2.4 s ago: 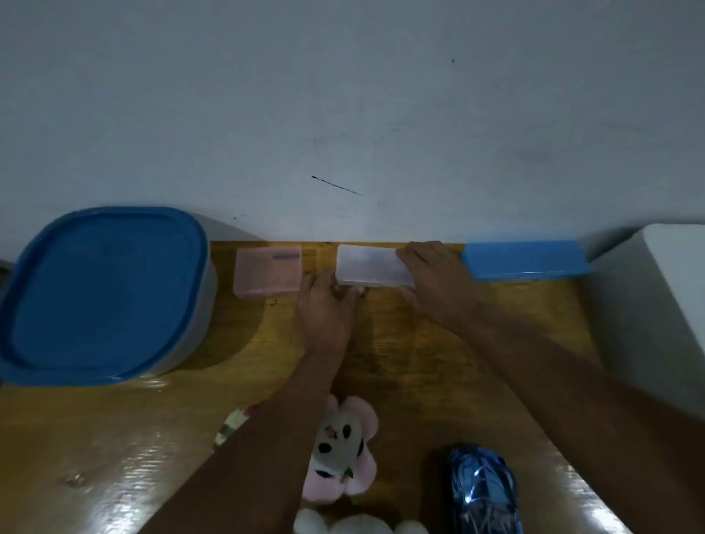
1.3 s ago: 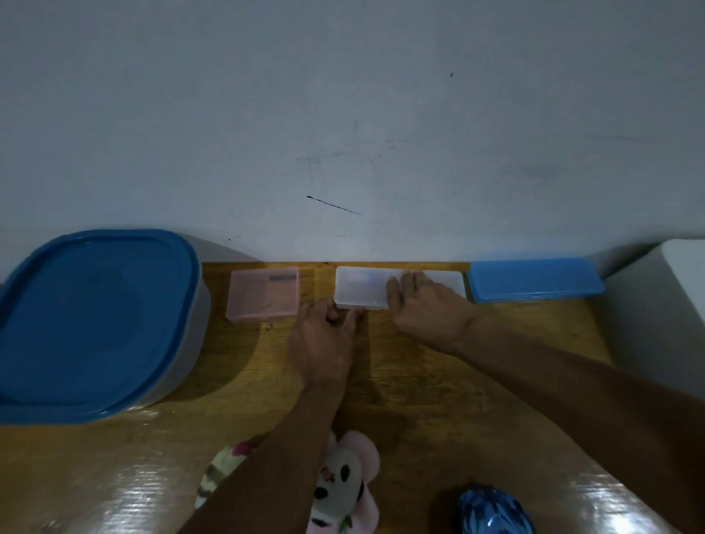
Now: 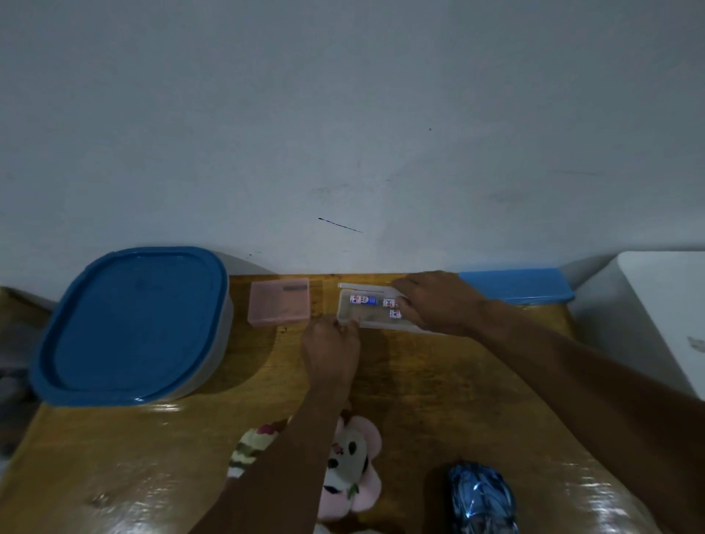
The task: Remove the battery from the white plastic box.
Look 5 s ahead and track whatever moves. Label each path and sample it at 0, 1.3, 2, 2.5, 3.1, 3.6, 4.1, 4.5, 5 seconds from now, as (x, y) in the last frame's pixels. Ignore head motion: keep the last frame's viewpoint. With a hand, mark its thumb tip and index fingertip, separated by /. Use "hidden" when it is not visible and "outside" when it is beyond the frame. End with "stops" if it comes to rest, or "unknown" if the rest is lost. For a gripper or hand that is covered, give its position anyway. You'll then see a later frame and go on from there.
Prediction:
bunch of three blue and white batteries: (379, 304) (379, 304) (364, 303) (360, 313) (390, 302) (393, 362) (383, 355) (384, 359) (403, 364)
right hand: (395, 298)/(394, 283) (388, 316)/(390, 302) (379, 304)/(381, 302) (359, 315)/(361, 311) (379, 294)/(385, 297) (392, 369)/(390, 355) (379, 362)/(380, 353) (382, 356)/(380, 347) (449, 277)/(450, 267)

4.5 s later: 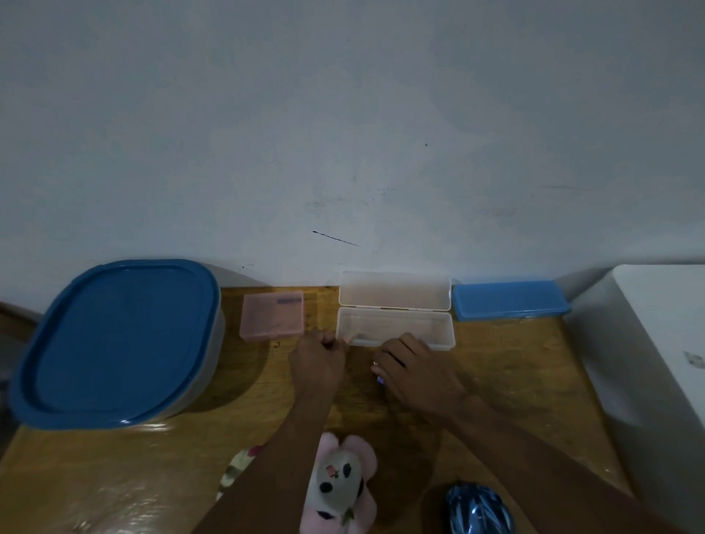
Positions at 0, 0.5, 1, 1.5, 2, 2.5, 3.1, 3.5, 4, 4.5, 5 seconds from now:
bunch of three blue and white batteries: (379, 374) (397, 379) stops
small pink plastic box: (272, 315) (272, 315) (272, 315) (272, 315) (272, 315) (272, 315) (268, 318) (280, 319) (282, 318) (286, 324) (294, 322)
left hand: (346, 336)/(343, 346) (344, 337)/(335, 327) (348, 334)/(336, 320) (348, 320)/(340, 320) (347, 315)/(334, 310) (318, 334)/(323, 336) (257, 341)/(243, 328) (261, 335)/(261, 328) (262, 338)/(271, 338) (267, 336)/(277, 343) (267, 340)/(272, 346)
right hand: (377, 371)/(375, 362) (444, 291)/(446, 280) (442, 279)/(448, 271) (445, 331)/(441, 315) (442, 326)/(438, 317) (417, 319)/(416, 303) (276, 329)/(270, 293) (299, 348)/(296, 320) (298, 332)/(300, 311) (282, 309)/(284, 300) (329, 297)/(313, 277)

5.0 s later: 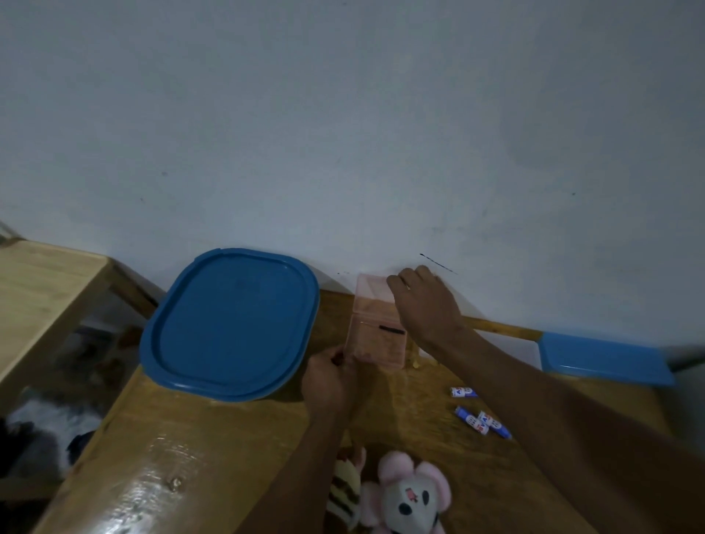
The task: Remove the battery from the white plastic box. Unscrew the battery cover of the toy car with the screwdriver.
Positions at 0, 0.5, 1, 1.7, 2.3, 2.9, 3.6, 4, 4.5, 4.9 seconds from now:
small black screwdriver: (387, 328) (387, 328) (379, 334) (399, 330) (611, 477) outside outside outside outside outside
blue toy car: outside outside outside outside outside outside (472, 526) outside (523, 532) (515, 521)
left hand: (352, 347)/(353, 353) (354, 351)/(347, 346) (353, 352)/(346, 347) (350, 361)/(346, 357) (509, 449)/(493, 396) outside outside outside outside outside
right hand: (417, 318)/(405, 295) (403, 333)/(395, 308) (390, 333)/(388, 329) (395, 334)/(396, 324) (562, 435)/(560, 432) outside outside outside outside outside

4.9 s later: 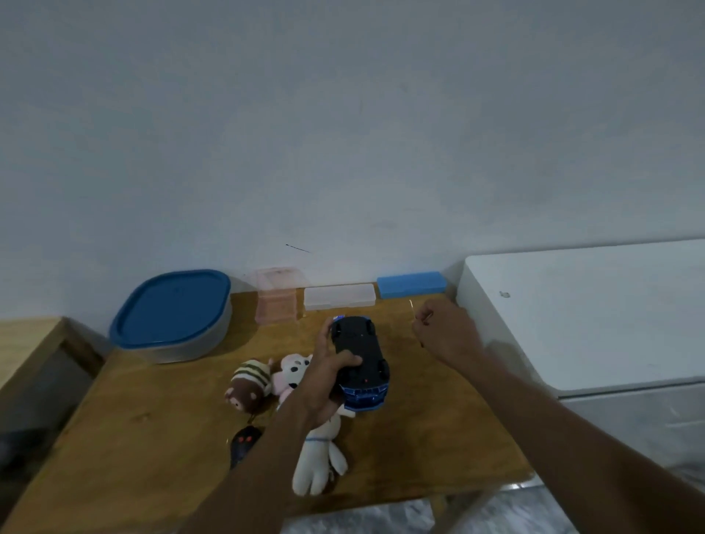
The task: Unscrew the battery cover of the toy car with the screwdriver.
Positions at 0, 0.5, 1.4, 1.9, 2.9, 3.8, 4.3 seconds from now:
small black screwdriver: (414, 312) (393, 312) (419, 284) (415, 296) (408, 297) (409, 293) (403, 299)
blue toy car: (360, 362) (370, 370) (387, 359) (386, 352) (384, 350) stops
black battery cover: (360, 355) (366, 362) (397, 352) (396, 345) (391, 343) stops
left hand: (360, 364)/(348, 319) (372, 376)/(346, 322) (413, 392)/(372, 311) (405, 383)/(371, 302) (399, 380)/(368, 299) stops
right hand: (416, 321)/(418, 326) (395, 314)/(396, 316) (420, 284)/(411, 281) (414, 298)/(414, 293) (406, 297)/(404, 282) (413, 289)/(406, 268) (399, 294)/(390, 277)

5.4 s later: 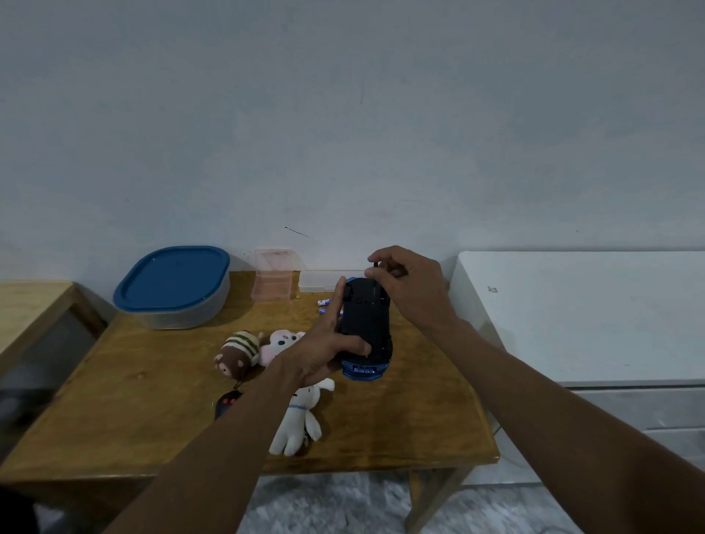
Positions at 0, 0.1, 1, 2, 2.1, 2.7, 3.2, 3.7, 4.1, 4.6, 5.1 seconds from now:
small black screwdriver: (376, 275) (376, 276) (375, 279) (371, 271) (370, 272) (368, 274) (364, 273) (345, 271) (342, 279) (380, 301) (436, 371)
blue toy car: (365, 328) (365, 329) (364, 328) (360, 324) (359, 324) (356, 325) (351, 325) (340, 321) (332, 331) (355, 353) (383, 375)
black battery cover: (365, 319) (365, 319) (364, 319) (360, 315) (359, 315) (356, 316) (351, 316) (341, 312) (333, 322) (356, 345) (383, 370)
left hand: (369, 355)/(352, 281) (368, 356)/(352, 281) (366, 355)/(354, 279) (362, 353)/(348, 276) (362, 352)/(348, 276) (360, 353)/(345, 275) (356, 353)/(342, 275) (339, 348)/(332, 273) (328, 355)/(328, 283) (356, 377)/(347, 307) (386, 400)/(369, 336)
right hand: (373, 266)/(372, 259) (378, 264)/(372, 254) (374, 265)/(370, 254) (372, 257)/(374, 246) (372, 260)/(370, 250) (372, 260)/(366, 251) (366, 257)/(361, 241) (347, 256)/(346, 247) (355, 274)/(352, 256) (388, 291)/(384, 279) (434, 373)/(435, 371)

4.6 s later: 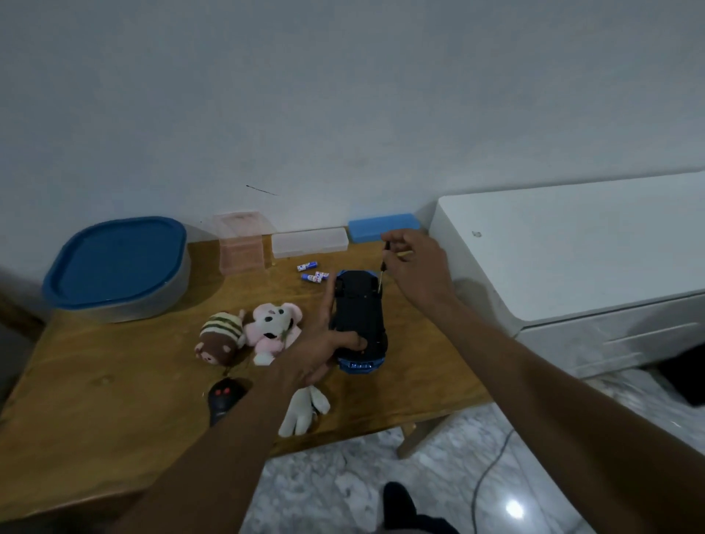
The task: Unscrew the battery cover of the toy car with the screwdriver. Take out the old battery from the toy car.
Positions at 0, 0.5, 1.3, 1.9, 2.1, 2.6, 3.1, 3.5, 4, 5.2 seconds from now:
small black screwdriver: (384, 264) (439, 322) (448, 344) (445, 357) stops
blue toy car: (359, 322) (386, 337) (392, 344) (379, 307) (364, 294) (348, 299) (348, 305) (344, 306) (348, 314) (370, 323)
black battery cover: (359, 314) (386, 332) (392, 338) (379, 300) (363, 287) (346, 291) (347, 295) (343, 291) (360, 289) (410, 361)
left hand: (364, 348)/(341, 273) (393, 363)/(365, 299) (402, 368)/(372, 304) (391, 330)/(360, 262) (374, 319)/(344, 251) (353, 328)/(328, 255) (351, 332)/(329, 259) (347, 333)/(326, 260) (350, 339)/(328, 264) (379, 348)/(345, 286)
right hand: (388, 251)/(382, 237) (432, 326)/(433, 324) (438, 343)/(438, 346) (392, 263)/(389, 261) (369, 266)/(364, 257) (352, 274)/(338, 262) (342, 270)/(342, 271) (364, 283)/(340, 271) (377, 281)/(355, 266) (424, 347)/(404, 339)

